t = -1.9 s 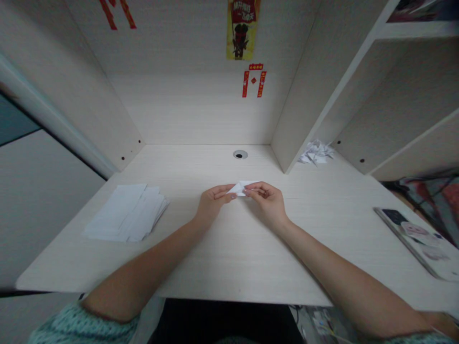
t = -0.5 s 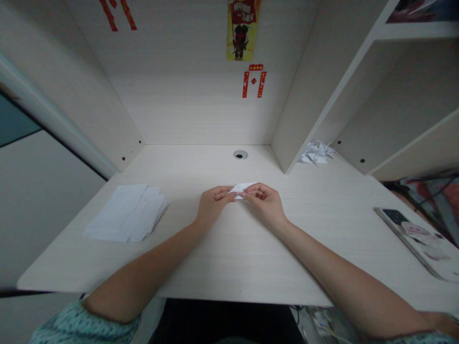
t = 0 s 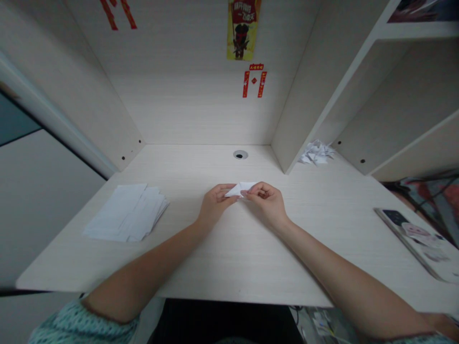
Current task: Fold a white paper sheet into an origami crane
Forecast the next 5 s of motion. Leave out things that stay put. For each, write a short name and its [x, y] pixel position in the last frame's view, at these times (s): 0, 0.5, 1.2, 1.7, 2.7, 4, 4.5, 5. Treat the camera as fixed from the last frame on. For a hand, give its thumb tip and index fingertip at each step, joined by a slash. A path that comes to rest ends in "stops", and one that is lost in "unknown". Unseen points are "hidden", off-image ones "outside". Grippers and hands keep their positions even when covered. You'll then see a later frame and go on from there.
left hand: [241, 199]/[236, 188] [240, 197]/[234, 189] [238, 195]/[234, 186] [238, 197]/[237, 182] [241, 199]/[241, 197] [239, 195]/[237, 190] [240, 197]/[239, 190] [237, 195]/[234, 182]
right hand: [245, 193]/[251, 195] [244, 194]/[252, 195] [245, 191]/[253, 194] [251, 187]/[253, 186] [247, 191]/[252, 187] [241, 198]/[240, 193] stops

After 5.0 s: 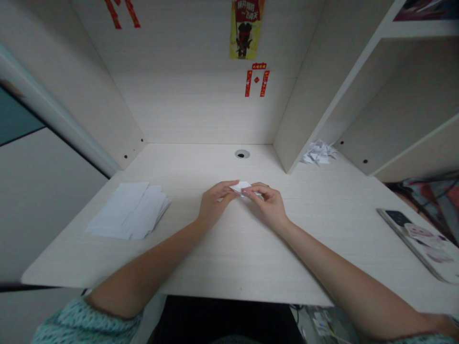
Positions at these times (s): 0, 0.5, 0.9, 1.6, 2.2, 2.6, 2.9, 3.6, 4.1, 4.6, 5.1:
left hand: [239, 194]/[236, 181] [236, 192]/[238, 192] [237, 191]/[236, 190] [239, 193]/[239, 191] [236, 191]/[236, 189] stops
right hand: [245, 193]/[243, 193] [244, 195]/[242, 193] [247, 192]/[245, 192] [245, 193]/[244, 192] [245, 193]/[244, 191] [246, 191]/[245, 190] [247, 191]/[246, 188] [247, 190]/[247, 186] [247, 190]/[246, 187] [253, 186]/[248, 179] [246, 191]/[244, 187]

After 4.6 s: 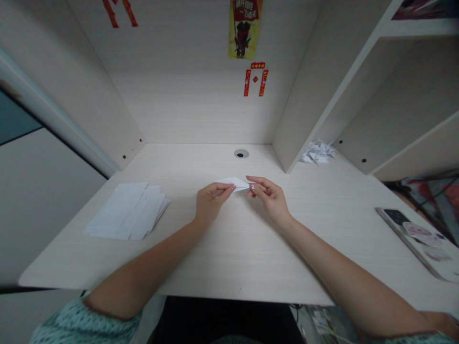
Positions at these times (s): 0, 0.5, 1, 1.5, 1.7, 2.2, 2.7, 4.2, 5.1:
left hand: [234, 189]/[233, 186] [238, 191]/[235, 188] [237, 192]/[235, 187] [237, 193]/[237, 188] [237, 193]/[238, 188] [239, 195]/[240, 187] [240, 195]/[237, 192] [237, 193]/[224, 196] [239, 192]/[218, 197]
right hand: [252, 186]/[247, 179] [245, 191]/[243, 187] [246, 190]/[244, 186] [243, 193]/[243, 188] [243, 193]/[244, 188] [244, 192]/[244, 188] [243, 193]/[245, 192] [243, 192]/[250, 194] [244, 193]/[251, 194]

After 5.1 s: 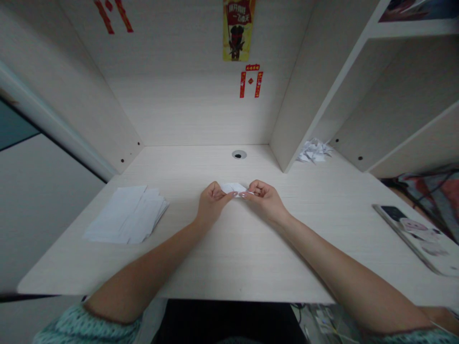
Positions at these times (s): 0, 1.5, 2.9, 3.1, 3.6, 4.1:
left hand: [237, 193]/[217, 198] [231, 190]/[221, 192] [234, 195]/[237, 190] [234, 194]/[237, 192] [235, 193]/[236, 191] [232, 191]/[233, 188]
right hand: [242, 194]/[250, 195] [241, 191]/[238, 195] [242, 196]/[240, 188] [242, 196]/[240, 192] [243, 194]/[241, 191] [244, 192]/[243, 190]

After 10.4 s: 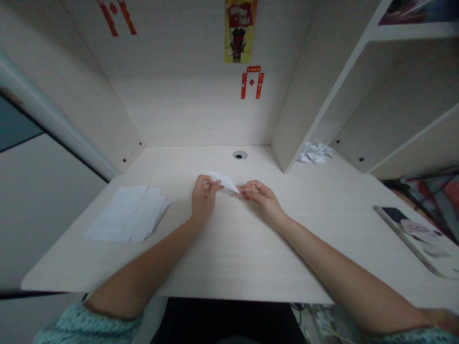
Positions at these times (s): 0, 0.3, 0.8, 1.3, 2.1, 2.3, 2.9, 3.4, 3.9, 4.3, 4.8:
folded white origami paper: [224, 182] [232, 193] [234, 196] [237, 186] [239, 189] [242, 189] stops
left hand: [222, 183]/[214, 185] [226, 191]/[228, 189] [231, 193]/[232, 189] [232, 189]/[227, 184] [235, 194]/[236, 189] [235, 194]/[237, 192] [237, 195]/[234, 194] [236, 195]/[232, 195] [236, 195]/[232, 195] [231, 189]/[227, 188] [237, 194]/[237, 189]
right hand: [245, 190]/[246, 190] [244, 192]/[242, 190] [238, 200]/[238, 198] [242, 196]/[239, 189] [242, 196]/[240, 189] [243, 194]/[241, 191] [243, 193]/[241, 192] [244, 192]/[242, 191] [245, 191]/[243, 191] [247, 189]/[245, 188] [244, 193]/[243, 192]

